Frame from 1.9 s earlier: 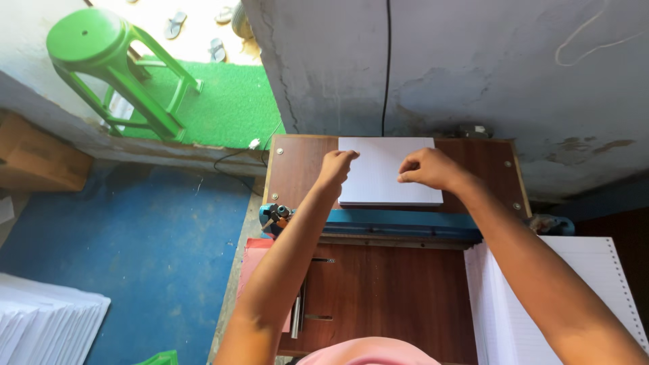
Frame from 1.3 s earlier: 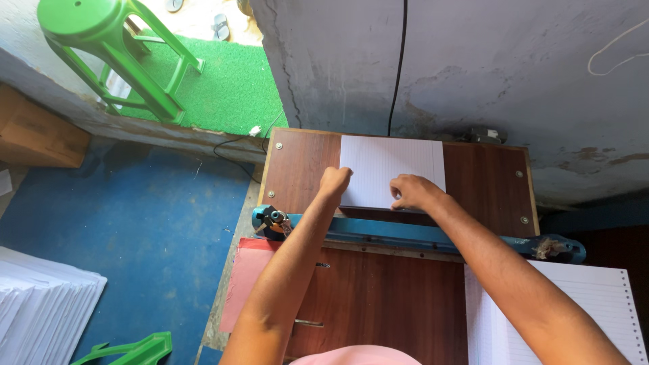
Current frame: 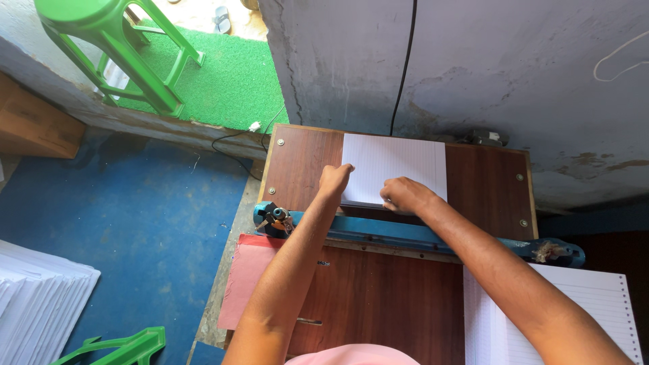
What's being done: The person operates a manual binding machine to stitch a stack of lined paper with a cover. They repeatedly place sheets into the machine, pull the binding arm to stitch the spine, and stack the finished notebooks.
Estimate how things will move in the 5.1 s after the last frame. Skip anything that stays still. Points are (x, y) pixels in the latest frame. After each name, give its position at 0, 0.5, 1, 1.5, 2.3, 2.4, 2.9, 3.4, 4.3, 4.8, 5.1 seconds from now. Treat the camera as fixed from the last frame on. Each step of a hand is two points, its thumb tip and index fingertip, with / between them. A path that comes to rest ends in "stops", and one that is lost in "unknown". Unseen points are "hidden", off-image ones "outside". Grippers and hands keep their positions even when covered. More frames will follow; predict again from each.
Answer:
bunch of white lined sheets: (394, 170) (394, 170) (393, 171) (397, 171) (398, 173) (398, 173) (400, 176) (419, 175) outside (389, 359) (386, 344)
left hand: (354, 166)/(342, 173) (351, 166)/(341, 174) (350, 172)/(344, 177) (353, 173)/(344, 177) (354, 178)/(350, 182) (354, 180)/(353, 183) (357, 181)/(357, 178) (353, 199)/(357, 192) outside outside/(327, 359) outside
right hand: (384, 207)/(391, 204) (386, 204)/(394, 207) (386, 211)/(392, 205) (389, 207)/(392, 207) (395, 205)/(395, 206) (394, 206)/(395, 206) (409, 175)/(410, 172) (453, 239)/(438, 239) outside outside outside

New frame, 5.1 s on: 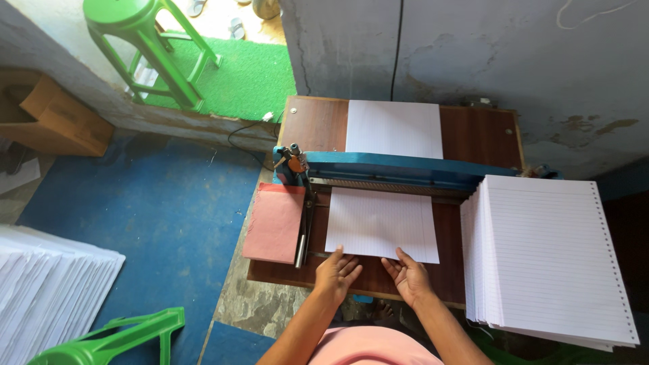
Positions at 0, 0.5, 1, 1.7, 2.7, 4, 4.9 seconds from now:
bunch of white lined sheets: (381, 224) (368, 218) (362, 219) (364, 223) (364, 224) (359, 225) (356, 225)
left hand: (339, 247)/(344, 251) (334, 242)/(340, 243) (329, 241)/(334, 243) (341, 246)/(342, 251) (359, 242)/(351, 247) (349, 242)/(340, 249) (343, 246)/(340, 254)
right hand: (397, 248)/(394, 250) (383, 238)/(379, 239) (404, 242)/(400, 247) (410, 248)/(405, 252) (398, 263)/(417, 238) (388, 258)/(410, 240) (400, 247)/(399, 247)

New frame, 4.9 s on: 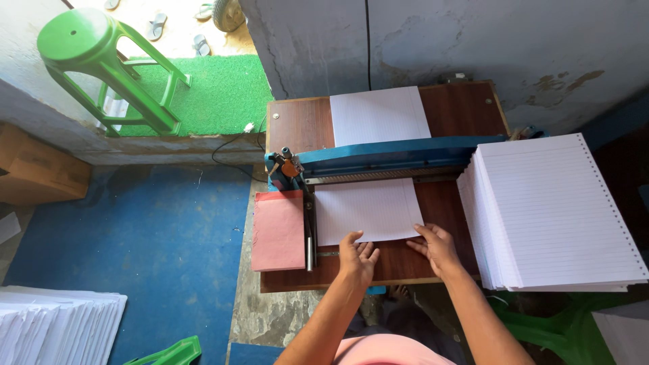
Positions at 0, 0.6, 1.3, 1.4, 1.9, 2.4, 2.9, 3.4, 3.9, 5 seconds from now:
bunch of white lined sheets: (367, 211) (366, 216) (371, 212) (371, 205) (382, 182) (507, 203) (544, 218) (541, 215) (535, 215) (530, 213)
left hand: (359, 233)/(356, 242) (385, 258)/(385, 236) (377, 225)/(388, 211) (374, 215)/(386, 198) (369, 184)/(371, 179) (477, 185)/(471, 183) (532, 187)/(509, 179) (535, 183)/(509, 168) (545, 181)/(511, 167) (585, 182)/(520, 166)
right hand: (415, 223)/(413, 224) (420, 236)/(419, 234) (458, 222)/(428, 220) (453, 212)/(426, 210) (449, 192)/(441, 187) (584, 204)/(577, 194) (617, 204)/(617, 202) (612, 204)/(631, 197) (611, 201)/(630, 197) (631, 186)/(627, 183)

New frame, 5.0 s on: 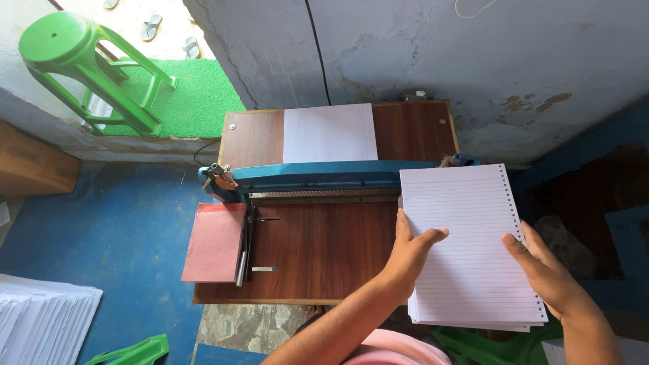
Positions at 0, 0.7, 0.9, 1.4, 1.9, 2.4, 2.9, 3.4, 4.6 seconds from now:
bunch of white lined sheets: (330, 135) (330, 135) (330, 135) (330, 135) (330, 135) (321, 129) stops
left hand: (444, 233)/(407, 206) (405, 216)/(380, 195) (348, 175)/(338, 157) (280, 109)/(277, 98) (287, 113)/(288, 108) (263, 120)/(264, 127) (264, 116)/(266, 126) (262, 115)/(261, 127) (267, 122)/(269, 125)
right hand: (506, 236)/(524, 228) (526, 214)/(550, 211) (519, 178)/(549, 160) (343, 94)/(354, 89) (313, 132)/(314, 124) (312, 144)/(314, 132) (306, 146)/(304, 137) (305, 145)/(305, 138) (297, 143)/(301, 132)

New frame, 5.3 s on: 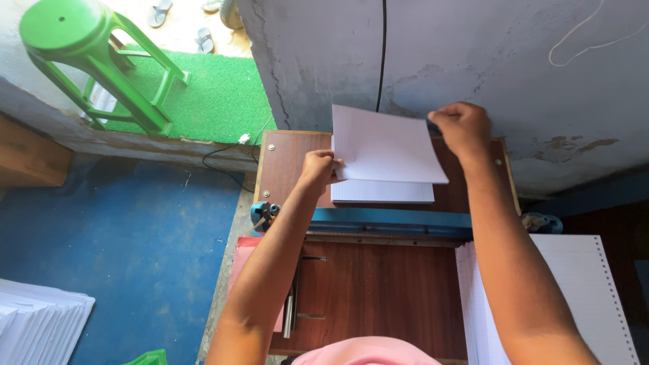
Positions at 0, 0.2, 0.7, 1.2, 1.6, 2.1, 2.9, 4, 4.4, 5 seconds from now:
bunch of white lined sheets: (385, 147) (389, 139) (381, 212) (367, 304) (370, 287) (366, 276) (357, 275) (358, 278) (358, 282) (357, 284)
left hand: (341, 158)/(344, 154) (336, 162)/(339, 158) (308, 254)/(312, 243) (312, 341)/(316, 332) (320, 317)/(315, 308) (323, 326)/(325, 319) (339, 319)/(331, 313) (332, 328)/(333, 316) (334, 343)/(336, 327) (332, 339)/(334, 326)
right hand: (431, 115)/(436, 116) (449, 138)/(467, 139) (457, 269)/(448, 258) (428, 350)/(420, 344) (422, 327)/(418, 322) (417, 310)/(416, 305) (409, 309)/(404, 305) (369, 341)/(370, 327) (369, 340)/(369, 336) (364, 339)/(365, 335)

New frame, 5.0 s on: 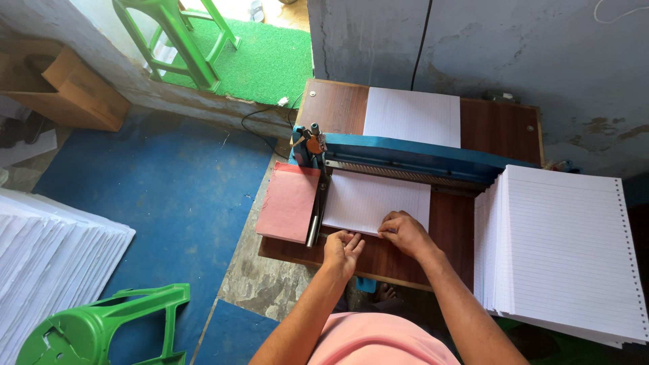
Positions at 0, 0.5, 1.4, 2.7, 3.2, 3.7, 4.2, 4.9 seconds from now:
thin set of white lined sheets: (376, 203) (376, 202) (376, 203) (436, 156) (431, 89) (419, 91) (408, 103) (402, 103)
left hand: (350, 234)/(352, 229) (347, 231)/(350, 231) (355, 221)/(361, 223) (369, 248)/(367, 240) (363, 240)/(365, 235) (362, 231)/(366, 230) (360, 230)/(364, 230) (358, 236)/(364, 234)
right hand: (379, 235)/(380, 234) (381, 228)/(382, 227) (392, 224)/(380, 240) (444, 200)/(441, 208) (444, 111)/(443, 116) (426, 100)/(423, 106) (421, 104)/(433, 124) (423, 135)/(422, 139)

